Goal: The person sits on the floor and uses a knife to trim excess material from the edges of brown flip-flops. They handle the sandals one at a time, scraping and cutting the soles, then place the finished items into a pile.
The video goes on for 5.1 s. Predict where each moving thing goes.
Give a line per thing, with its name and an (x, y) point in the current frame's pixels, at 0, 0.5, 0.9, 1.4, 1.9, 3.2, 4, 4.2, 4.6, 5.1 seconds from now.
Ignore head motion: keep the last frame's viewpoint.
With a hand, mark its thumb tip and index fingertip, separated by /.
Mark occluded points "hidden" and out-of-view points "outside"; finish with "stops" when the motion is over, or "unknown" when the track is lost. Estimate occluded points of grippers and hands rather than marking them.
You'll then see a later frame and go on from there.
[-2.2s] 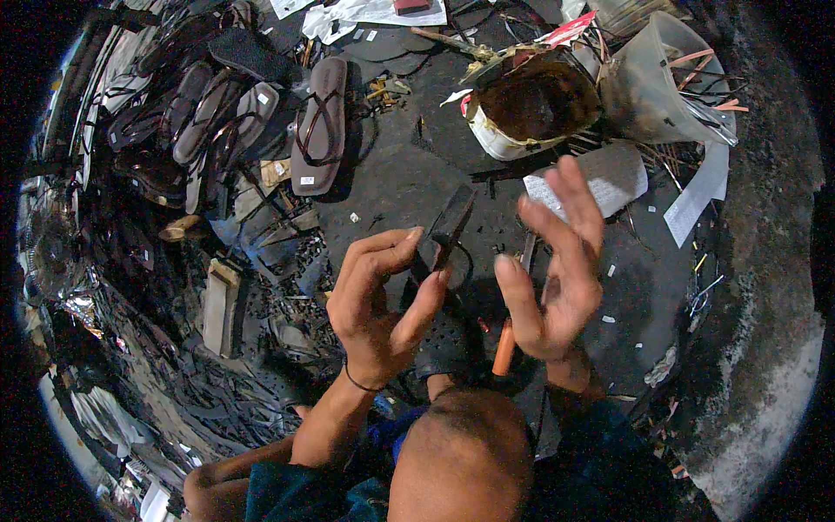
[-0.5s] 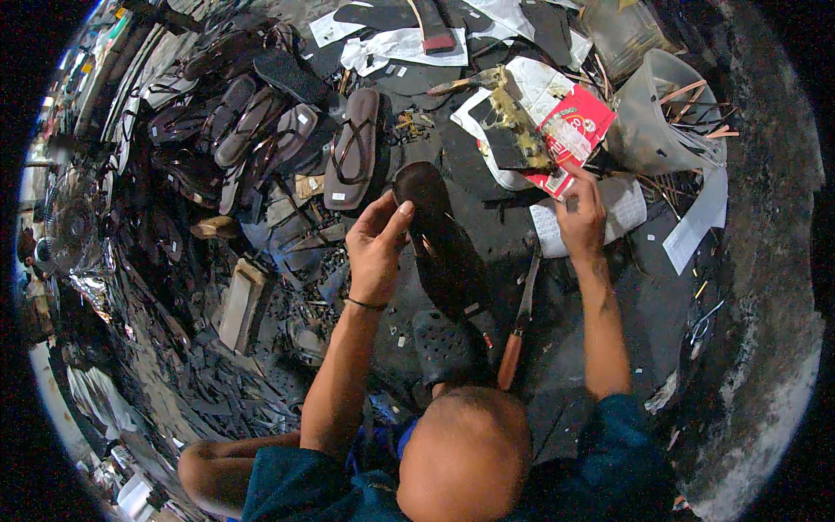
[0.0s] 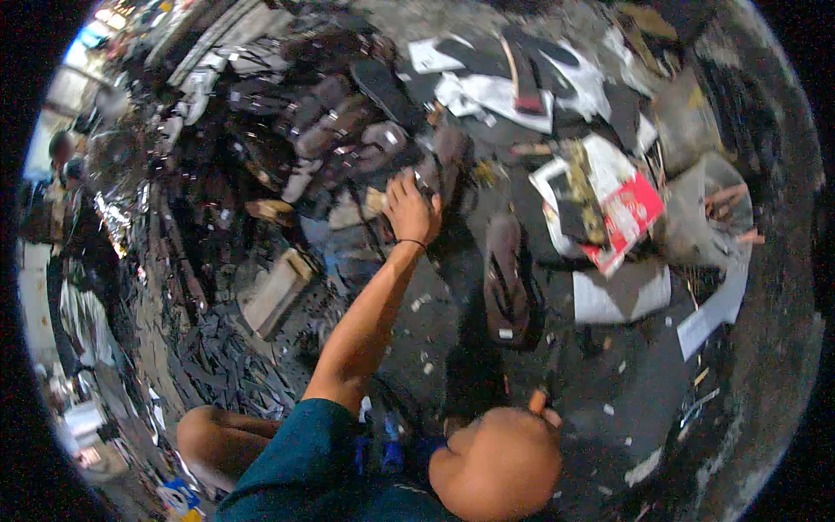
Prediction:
brown flip-flop: (441, 163) (355, 206) (165, 373) (172, 416) (139, 59) (283, 64) hidden hidden hidden hidden
black-soled flip-flop: (386, 91) (386, 91) (386, 91) (386, 91) (386, 91) (334, 100) hidden hidden hidden hidden
left hand: (433, 201)/(414, 181) (331, 215)/(336, 203) (181, 397)/(182, 384) (207, 424)/(212, 428) (140, 113)/(137, 146) (323, 66)/(313, 106) (276, 53)/(249, 57) (276, 70)/(248, 62) (229, 65)/(212, 70) (209, 58)/(213, 64)
right hand: (504, 408)/(530, 396) (557, 436)/(571, 423) (635, 517)/(634, 518) (775, 117)/(780, 138) outside (308, 74)/(327, 68) outside outside outside outside

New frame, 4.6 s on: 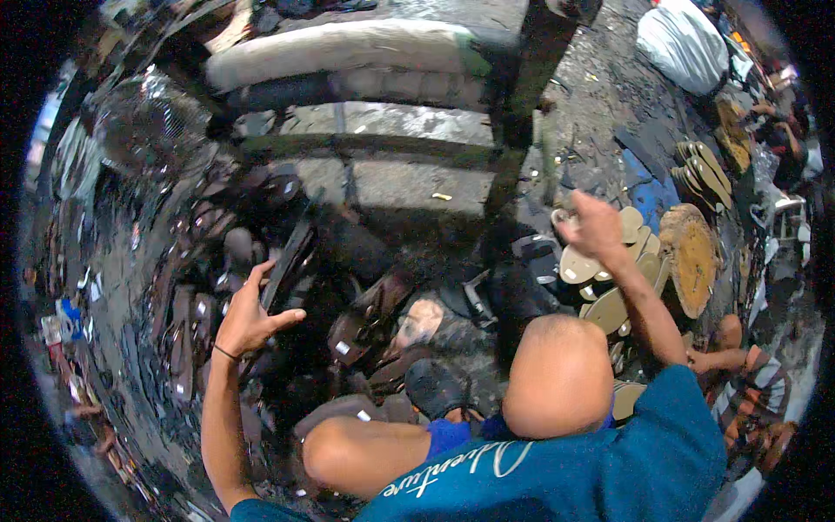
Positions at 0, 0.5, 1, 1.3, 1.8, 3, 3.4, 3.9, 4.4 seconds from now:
roller press crank handle: (564, 215) (610, 152) (569, 275) hidden hidden (541, 245) (562, 230) (593, 208) (627, 182)
brown flip-flop: (290, 268) (277, 244) (304, 140) hidden hidden hidden hidden hidden hidden
brown flip-flop: hidden hidden hidden (335, 264) (278, 117) hidden hidden hidden hidden
brown flip-flop: hidden hidden hidden hidden hidden hidden (196, 221) (252, 112) hidden
brown flip-flop: hidden hidden hidden hidden hidden hidden hidden (240, 188) (228, 213)
left hand: (294, 308)/(272, 259) (266, 272)/(275, 265) (271, 199)/(267, 197) (338, 300)/(319, 288) (311, 154)/(304, 130) (274, 155)/(249, 161) (185, 195)/(168, 210) (245, 183)/(229, 205) (242, 213)/(241, 218)
right hand: (561, 218)/(572, 203) (615, 145)/(630, 143) (588, 262)/(591, 248) (575, 123)/(583, 119) (555, 121)/(557, 109) (547, 221)/(550, 215) (600, 66)/(596, 60) (623, 119)/(612, 100) (648, 208)/(642, 192)

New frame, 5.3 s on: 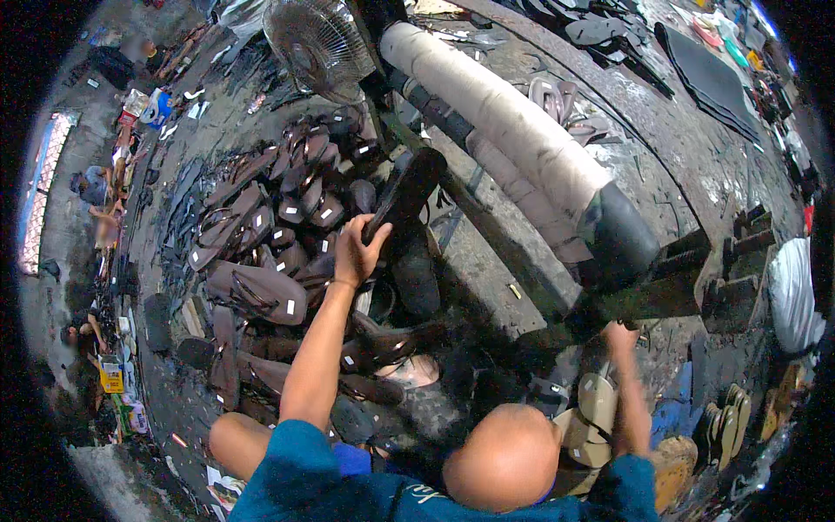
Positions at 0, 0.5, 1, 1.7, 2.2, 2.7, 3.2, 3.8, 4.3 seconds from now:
roller press crank handle: (618, 326) (651, 321) (650, 324) (649, 330) (649, 336) hidden hidden hidden hidden
brown flip-flop: (404, 193) (456, 149) hidden hidden hidden hidden hidden hidden hidden
brown flip-flop: (257, 290) (257, 290) (290, 190) hidden hidden hidden hidden hidden hidden
brown flip-flop: hidden hidden hidden (334, 217) (419, 125) hidden hidden hidden hidden
brown flip-flop: hidden hidden hidden hidden hidden (348, 205) (376, 173) hidden hidden
brown flip-flop: hidden hidden hidden hidden hidden hidden hidden (360, 251) (391, 174)
left hand: (387, 230)/(370, 209) (433, 135)/(433, 146) (276, 165)/(266, 167) (348, 243)/(341, 212) (389, 134)/(395, 138) (330, 204)/(320, 191) (319, 187)/(333, 179) (345, 238)/(337, 226) (364, 175)/(354, 159)
right hand: (608, 328)/(617, 319) (648, 320)/(656, 319) (735, 285)/(738, 272) (647, 298)/(655, 294) (651, 320)/(660, 313) (724, 274)/(729, 270) (719, 341)/(727, 314) (742, 296)/(748, 282) (686, 378)/(695, 351)

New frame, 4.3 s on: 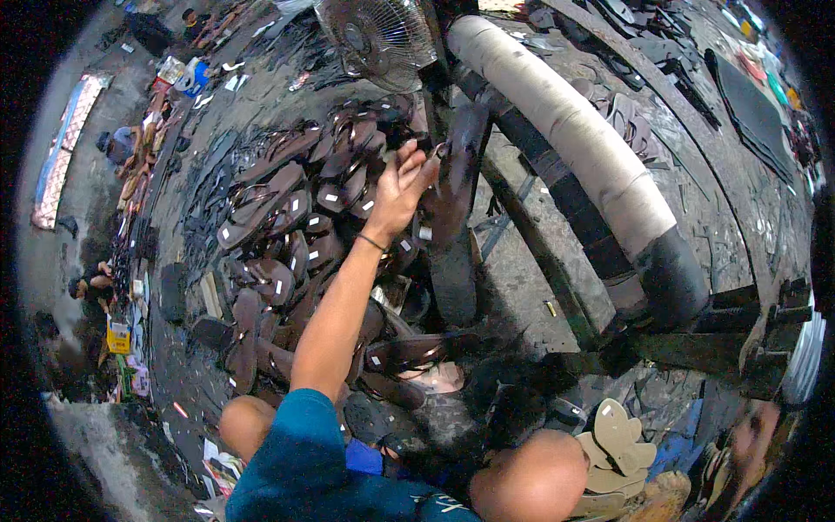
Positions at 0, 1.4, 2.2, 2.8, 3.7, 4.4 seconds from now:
brown flip-flop: hidden hidden (470, 254) (492, 142) hidden hidden
brown flip-flop: hidden hidden (454, 317) (454, 317) (454, 317) (417, 299)
left hand: (430, 166)/(417, 146) (374, 160)/(345, 126) (445, 252)/(424, 224) (444, 157)/(446, 146) (416, 170)/(411, 191) (381, 297)/(379, 263)
right hand: (701, 423)/(714, 398) (740, 314)/(747, 302) (694, 456)/(715, 435) (695, 359)/(702, 358) (718, 408)/(725, 394) (682, 326)/(690, 318)

